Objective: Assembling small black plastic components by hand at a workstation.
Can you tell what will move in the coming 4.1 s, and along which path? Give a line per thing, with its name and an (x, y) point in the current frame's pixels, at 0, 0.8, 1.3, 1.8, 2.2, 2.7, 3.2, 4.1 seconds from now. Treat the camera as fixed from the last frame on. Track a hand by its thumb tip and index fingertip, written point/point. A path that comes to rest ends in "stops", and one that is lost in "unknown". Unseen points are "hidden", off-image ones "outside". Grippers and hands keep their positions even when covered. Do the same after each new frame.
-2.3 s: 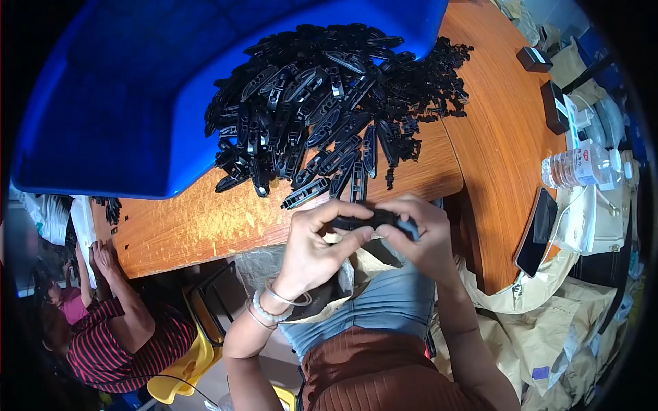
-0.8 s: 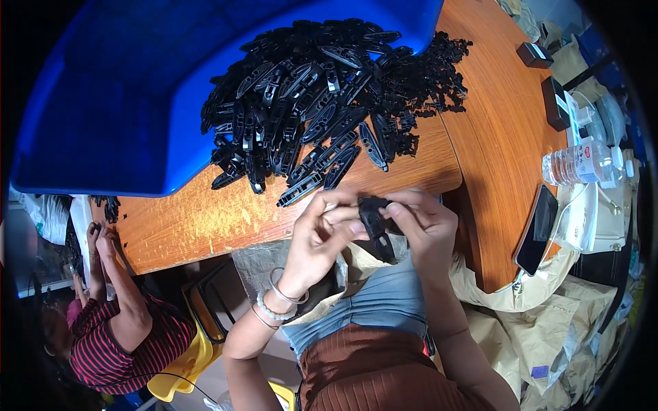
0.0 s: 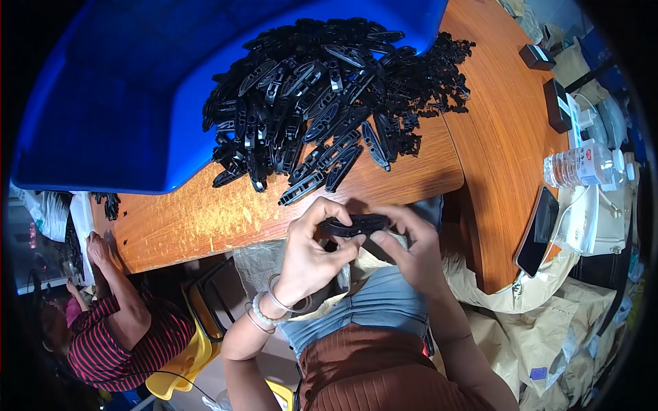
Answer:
black oval plastic shell: (343, 167) (348, 164) (351, 184) (340, 213) (347, 218) hidden hidden hidden
black oval plastic shell: (302, 188) (302, 188) (302, 188) (302, 188) (302, 188) (302, 188) (304, 190) (325, 229)
small black plastic clip: hidden (412, 152) (406, 170) (356, 205) hidden hidden hidden hidden
left hand: (357, 239)/(345, 222) (345, 188)/(337, 177) (354, 203)/(351, 172) (356, 226)/(350, 205) (345, 224)/(343, 205) (307, 273)/(311, 260) (300, 208)/(303, 194) (332, 238)/(327, 225)
right hand: (378, 236)/(383, 207) (426, 152)/(427, 147) (413, 174)/(411, 161) (370, 207)/(369, 201) (369, 210)/(368, 199) (364, 219)/(357, 203) (423, 163)/(423, 155) (355, 235)/(348, 215)

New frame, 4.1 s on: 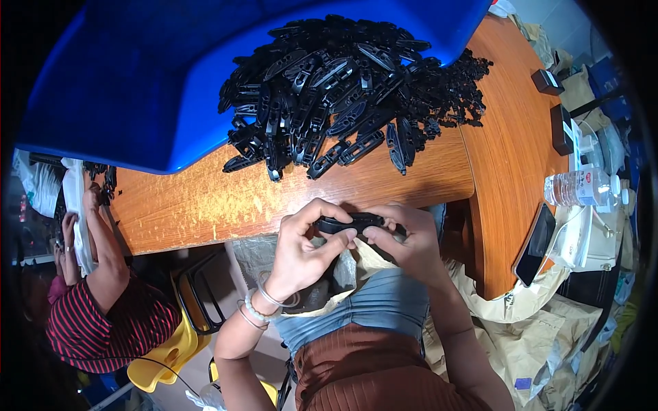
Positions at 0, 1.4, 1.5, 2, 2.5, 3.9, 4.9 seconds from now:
black oval plastic shell: (361, 148) (348, 188) (356, 202) (359, 211) (360, 228) hidden hidden
black oval plastic shell: (396, 149) (396, 149) (396, 149) (396, 149) (396, 149) (359, 172) (380, 181)
small black plastic clip: hidden (388, 186) (374, 194) (369, 209) hidden hidden hidden
small black plastic clip: hidden hidden hidden hidden hidden (410, 148) (393, 169)
left hand: (347, 234)/(344, 221) (360, 204)/(351, 181) (363, 212)/(355, 192) (360, 221)/(362, 201) (356, 236)/(356, 220) (349, 177)/(361, 163) (385, 184)/(380, 183)
right hand: (369, 233)/(365, 213) (406, 193)/(403, 181) (397, 201)/(393, 191) (390, 212)/(387, 210) (372, 238)/(368, 214) (422, 156)/(422, 148) (408, 174)/(407, 170)

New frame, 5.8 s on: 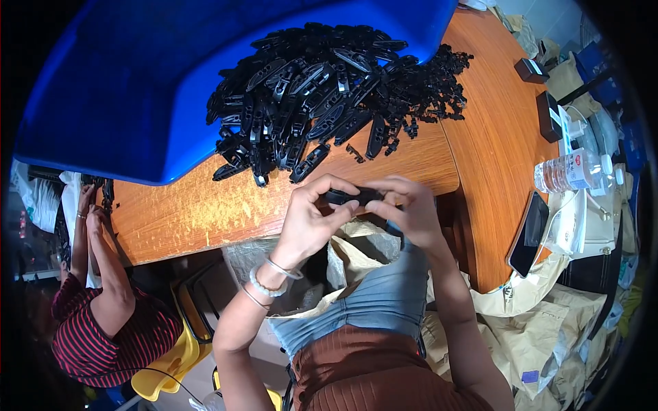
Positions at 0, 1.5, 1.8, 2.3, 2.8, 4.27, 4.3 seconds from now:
black oval plastic shell: (309, 162) (338, 203) (343, 217) hidden hidden hidden hidden
black oval plastic shell: (376, 137) (376, 137) (376, 137) (376, 137) (371, 129) (327, 222) (325, 227)
small black plastic clip: (356, 153) (346, 200) hidden hidden hidden hidden hidden
small black plastic clip: (392, 147) (392, 147) (392, 147) (392, 148) (383, 191) hidden hidden
left hand: (352, 206)/(353, 194) (345, 214)/(340, 199) (337, 221)/(334, 211) (338, 219)/(337, 214) (366, 150)/(363, 138) (329, 230)/(330, 220) (324, 237)/(325, 228)
right hand: (373, 206)/(368, 190) (364, 204)/(358, 196) (357, 221)/(351, 200) (400, 152)/(398, 146) (404, 164)/(403, 154) (352, 225)/(346, 209) (351, 227)/(344, 215)

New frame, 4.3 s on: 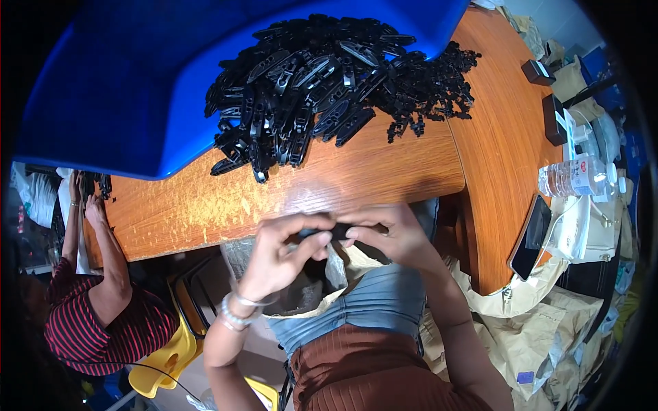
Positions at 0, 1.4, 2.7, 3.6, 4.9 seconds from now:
black oval plastic shell: (355, 126) (351, 175) hidden hidden hidden
black oval plastic shell: hidden hidden hidden (346, 125) (331, 232)
black oval plastic shell: hidden (347, 121) (347, 121) (369, 138) (340, 131)
left hand: (326, 238)/(327, 228) (345, 186)/(338, 175) (330, 155)/(328, 137) (357, 151)/(348, 143) (318, 243)/(322, 231)
right hand: (355, 228)/(347, 215) (397, 171)/(396, 165) (391, 130)/(393, 121) (405, 161)/(402, 150) (352, 224)/(344, 215)

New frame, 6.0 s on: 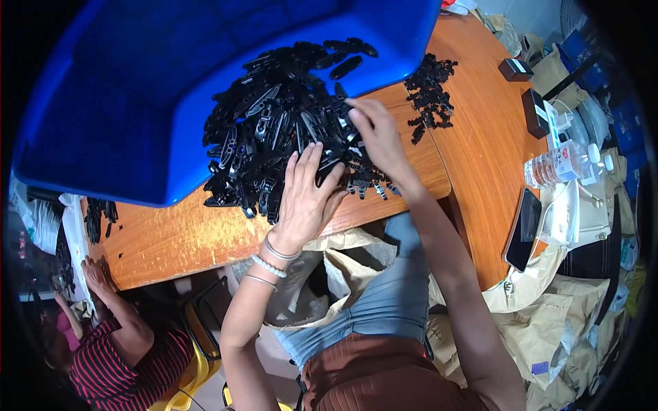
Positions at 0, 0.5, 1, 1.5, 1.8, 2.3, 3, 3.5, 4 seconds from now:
black oval plastic shell: hidden hidden (330, 202) (335, 231) (334, 248) hidden hidden hidden hidden
black oval plastic shell: hidden hidden hidden (302, 206) (302, 206) (302, 206) (320, 224) (331, 242) hidden
small black plastic clip: hidden hidden hidden hidden hidden (364, 187) (336, 215) hidden hidden
left hand: (341, 192)/(340, 165) (321, 175)/(313, 156) (334, 208)/(328, 190) (341, 240)/(339, 219) (332, 257)/(331, 244) (306, 263)/(306, 252) (328, 232)/(318, 213) (329, 249)/(326, 235) (308, 262)/(307, 255)
right hand: (355, 111)/(351, 101) (371, 179)/(370, 173) (388, 174)/(384, 164) (363, 224)/(357, 218) (349, 253)/(345, 235) (373, 191)/(371, 179) (354, 209)/(350, 201) (345, 248)/(339, 229) (358, 198)/(360, 192)

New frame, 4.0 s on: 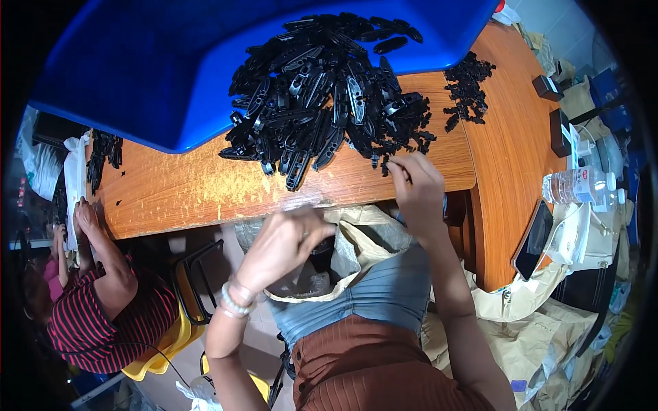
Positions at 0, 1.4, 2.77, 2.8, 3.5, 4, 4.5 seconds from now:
black oval plastic shell: (328, 149) (355, 203) hidden hidden hidden hidden hidden
black oval plastic shell: (297, 170) (297, 170) (307, 178) (309, 181) (337, 212) (337, 217) (334, 224)
small black plastic clip: (386, 165) (367, 199) hidden hidden hidden hidden hidden
small black plastic clip: hidden hidden (373, 176) (373, 178) (355, 189) (350, 214) hidden
left hand: (324, 229)/(323, 221) (354, 211)/(356, 192) (305, 194)/(302, 165) (307, 196)/(302, 167) (337, 219)/(337, 191) (343, 229)/(339, 206) (329, 234)/(329, 223)
right hand: (385, 172)/(388, 167) (380, 202)/(379, 191) (376, 176)/(376, 164) (373, 174)/(373, 162) (371, 195)/(365, 184) (369, 215)/(363, 205) (350, 232)/(345, 214)

